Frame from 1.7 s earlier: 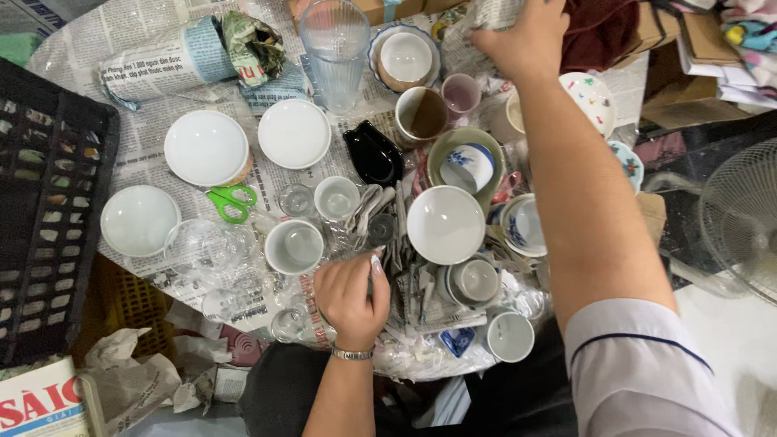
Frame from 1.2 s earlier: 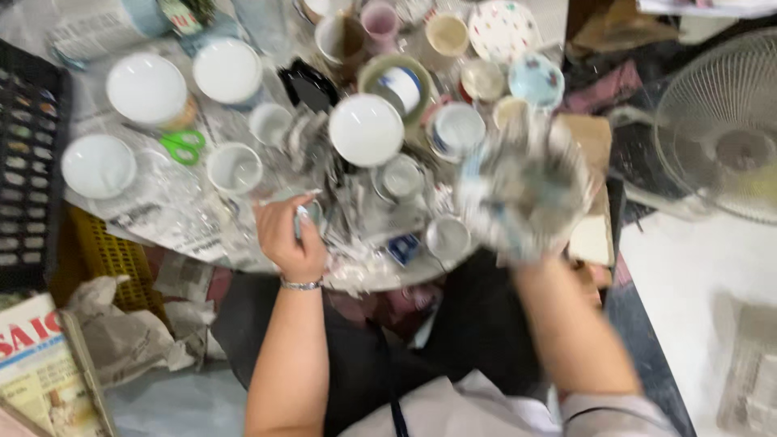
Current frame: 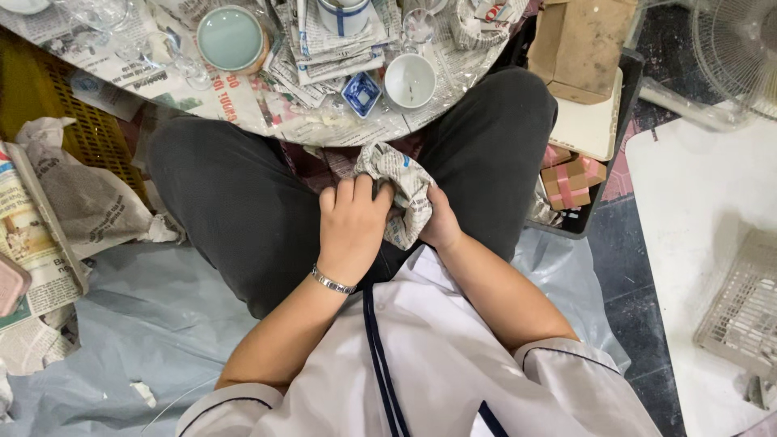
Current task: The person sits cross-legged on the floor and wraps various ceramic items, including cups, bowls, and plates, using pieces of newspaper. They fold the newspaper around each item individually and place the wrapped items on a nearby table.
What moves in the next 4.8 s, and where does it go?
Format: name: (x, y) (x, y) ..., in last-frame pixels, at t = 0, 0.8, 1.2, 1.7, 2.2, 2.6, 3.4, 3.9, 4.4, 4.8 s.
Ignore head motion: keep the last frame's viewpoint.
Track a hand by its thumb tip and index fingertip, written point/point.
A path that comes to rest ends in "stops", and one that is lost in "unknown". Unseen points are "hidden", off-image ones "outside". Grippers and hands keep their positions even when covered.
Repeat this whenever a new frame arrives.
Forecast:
cream two-handled cup with dark blue flowers: hidden (410, 188) (408, 179) (400, 189) (392, 199) (384, 217) (391, 246) (382, 246) (441, 192) (437, 157)
newspaper sheet with light blue panels: (398, 188) (410, 184) (403, 184) (413, 182) (380, 186) (376, 194) (404, 205) (475, 188) (461, 259) (433, 253)
left hand: (387, 206)/(386, 188) (337, 226)/(349, 214) (359, 212)/(347, 188) (398, 173)/(390, 166) (298, 148)/(299, 148) (354, 203)/(330, 185) (367, 220)/(361, 205) (358, 215)/(362, 206) (393, 198)/(376, 116) (404, 189)/(415, 151)
right hand: (431, 184)/(398, 177) (475, 159)/(419, 144) (460, 161)/(404, 151) (454, 171)/(402, 167) (456, 161)/(400, 158) (432, 162)/(387, 169) (459, 195)/(439, 201) (502, 182)/(506, 161) (463, 170)/(443, 177) (465, 140)/(439, 148)

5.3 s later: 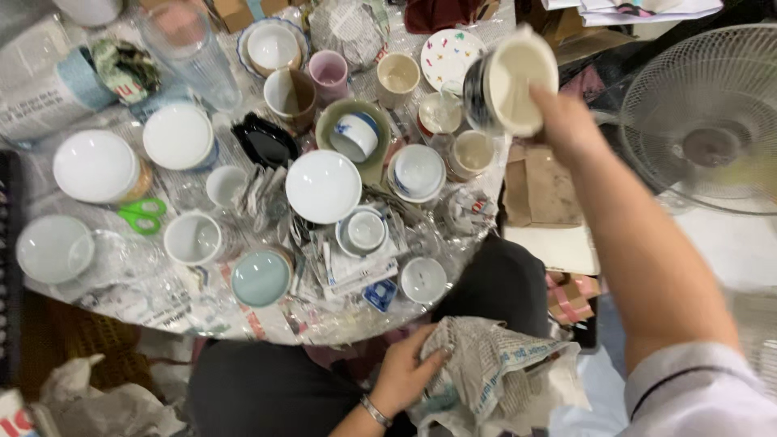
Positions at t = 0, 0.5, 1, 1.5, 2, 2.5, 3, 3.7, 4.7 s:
cream two-handled cup with dark blue flowers: (512, 85) (492, 27) (474, 48) (470, 55) hidden hidden hidden hidden hidden
newspaper sheet with light blue panels: (498, 374) (467, 349) (454, 351) (455, 358) (500, 360) (506, 413) (497, 392) (486, 390) (482, 375)
left hand: (447, 353)/(441, 328) (437, 338)/(435, 317) (436, 343)/(434, 318) (439, 333)/(431, 299) (479, 355)/(471, 340) (457, 383)/(457, 384) outside outside/(441, 428) (413, 382)/(403, 389)
right hand: (537, 91)/(525, 115) (515, 39)/(527, 23) (498, 54)/(511, 47) (496, 112)/(510, 74) outside outside/(572, 403) outside/(533, 427) (563, 417)/(556, 408) (559, 354)/(554, 354)

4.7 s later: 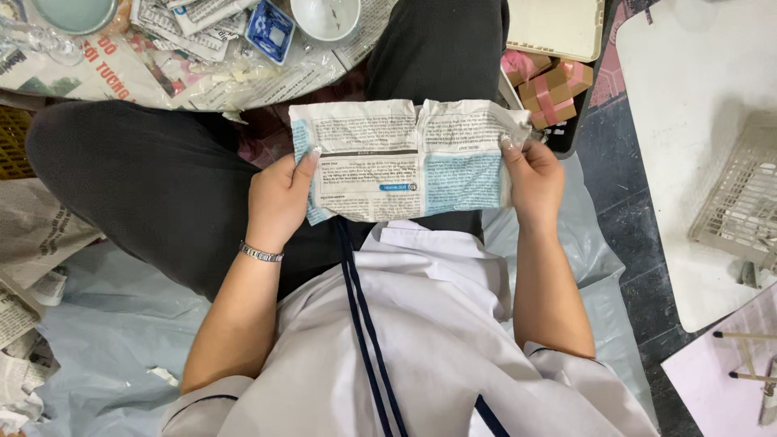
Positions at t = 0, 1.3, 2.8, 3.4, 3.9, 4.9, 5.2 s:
newspaper sheet with light blue panels: (407, 160) (426, 131) (449, 141) (440, 130) (450, 197) (417, 202) (445, 211)
left hand: (315, 156)/(311, 171) (409, 232)/(410, 165) (409, 150)/(413, 156) (407, 121)/(376, 100) (411, 197)/(422, 172) (362, 201)/(411, 185) (387, 232)/(417, 211)
right hand: (507, 145)/(503, 148) (521, 172)/(523, 174) (470, 166)/(469, 152) (470, 131)/(492, 125) (491, 214)/(495, 207) (445, 243)/(433, 224) (474, 239)/(464, 224)

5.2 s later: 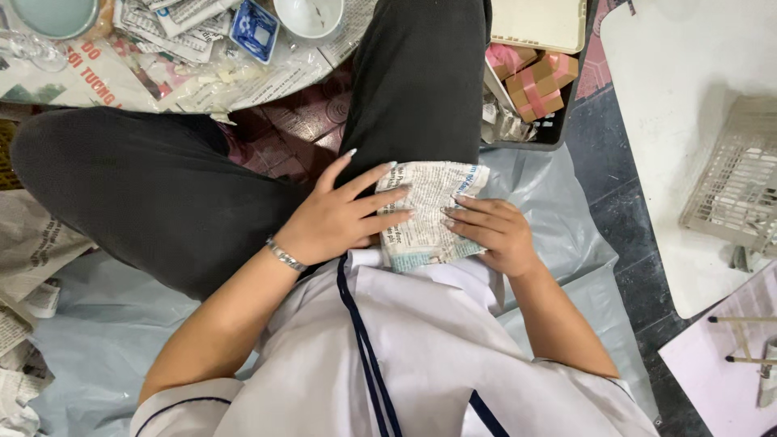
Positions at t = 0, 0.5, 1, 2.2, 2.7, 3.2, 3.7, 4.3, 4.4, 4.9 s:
newspaper sheet with light blue panels: (431, 212) (425, 179) (445, 226) (381, 231) (348, 208) (236, 91) (212, 73) (209, 76) (211, 72) (220, 67)
left hand: (374, 236)/(403, 214) (389, 181)/(367, 180) (417, 226)/(418, 214) (374, 229)/(387, 222) (349, 214)/(363, 198) (220, 97)/(239, 110) (207, 87)/(238, 93) (226, 95)/(236, 90) (235, 94)/(247, 90) (241, 93)/(259, 98)
right hand: (461, 239)/(451, 225) (454, 174)/(479, 169) (448, 231)/(438, 175) (379, 230)/(358, 217) (354, 197)/(323, 192) (250, 107)/(256, 70) (244, 67)/(254, 47) (236, 80)/(248, 68) (239, 76)/(253, 65) (250, 63)/(260, 51)

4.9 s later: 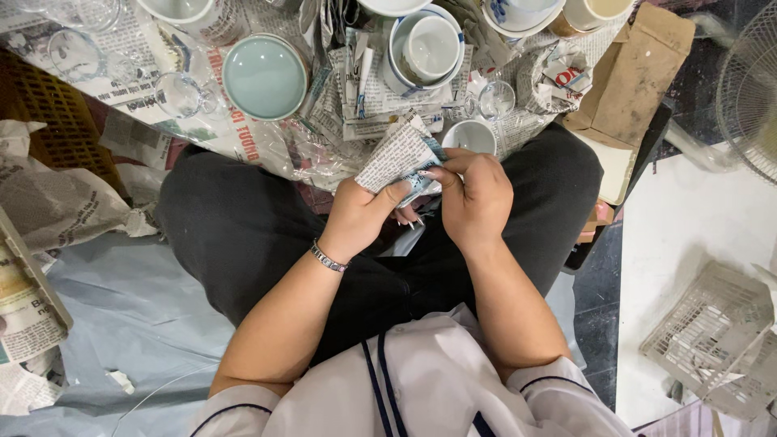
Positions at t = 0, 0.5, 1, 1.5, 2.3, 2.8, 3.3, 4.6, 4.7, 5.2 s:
newspaper sheet with light blue panels: (402, 160) (409, 189) (361, 96) (378, 85) (368, 74) (368, 91) (379, 93) stops
nested white cups with blue stripes: (426, 50) (426, 50) (426, 50) (431, 60) (431, 62) (404, 71) (395, 63) (407, 70) stops
left hand: (405, 184)/(413, 187) (404, 212)/(403, 195) (340, 100)/(356, 100) (351, 80)/(365, 76) (377, 96)/(356, 89) (376, 131)/(355, 70) (373, 142)/(350, 76) (285, 85)/(316, 80) (288, 85)/(317, 80) (274, 68)/(311, 65)
right hand: (429, 165)/(447, 164) (418, 178)/(419, 169) (428, 110)/(451, 69) (423, 122)/(435, 91) (416, 112)/(441, 91) (391, 113)/(410, 92) (383, 115)/(407, 68) outside outside outside

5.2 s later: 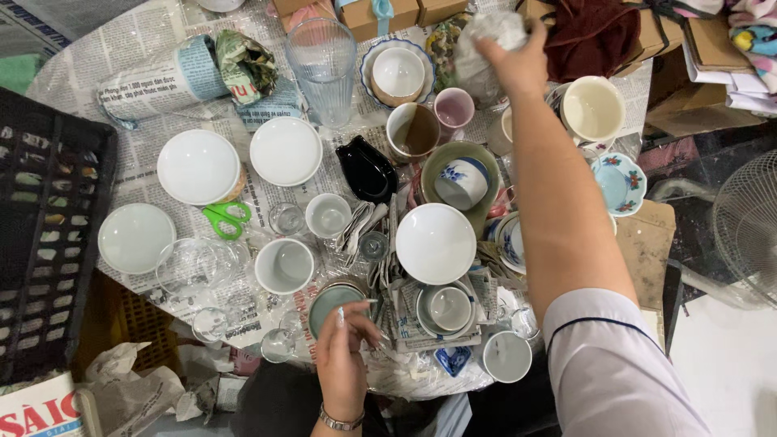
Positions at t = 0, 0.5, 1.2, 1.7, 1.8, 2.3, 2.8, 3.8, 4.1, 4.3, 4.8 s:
newspaper sheet with blue headline letters: (490, 51) (639, 204) outside outside outside outside outside outside outside outside outside
left hand: (339, 316)/(366, 305) (305, 342)/(337, 322) outside outside outside outside outside outside outside outside outside
right hand: (482, 42)/(535, 12) (663, 202)/(616, 165) outside outside/(491, 416) outside/(489, 418) outside (540, 421)/(490, 426) (511, 435)/(481, 436) outside outside outside

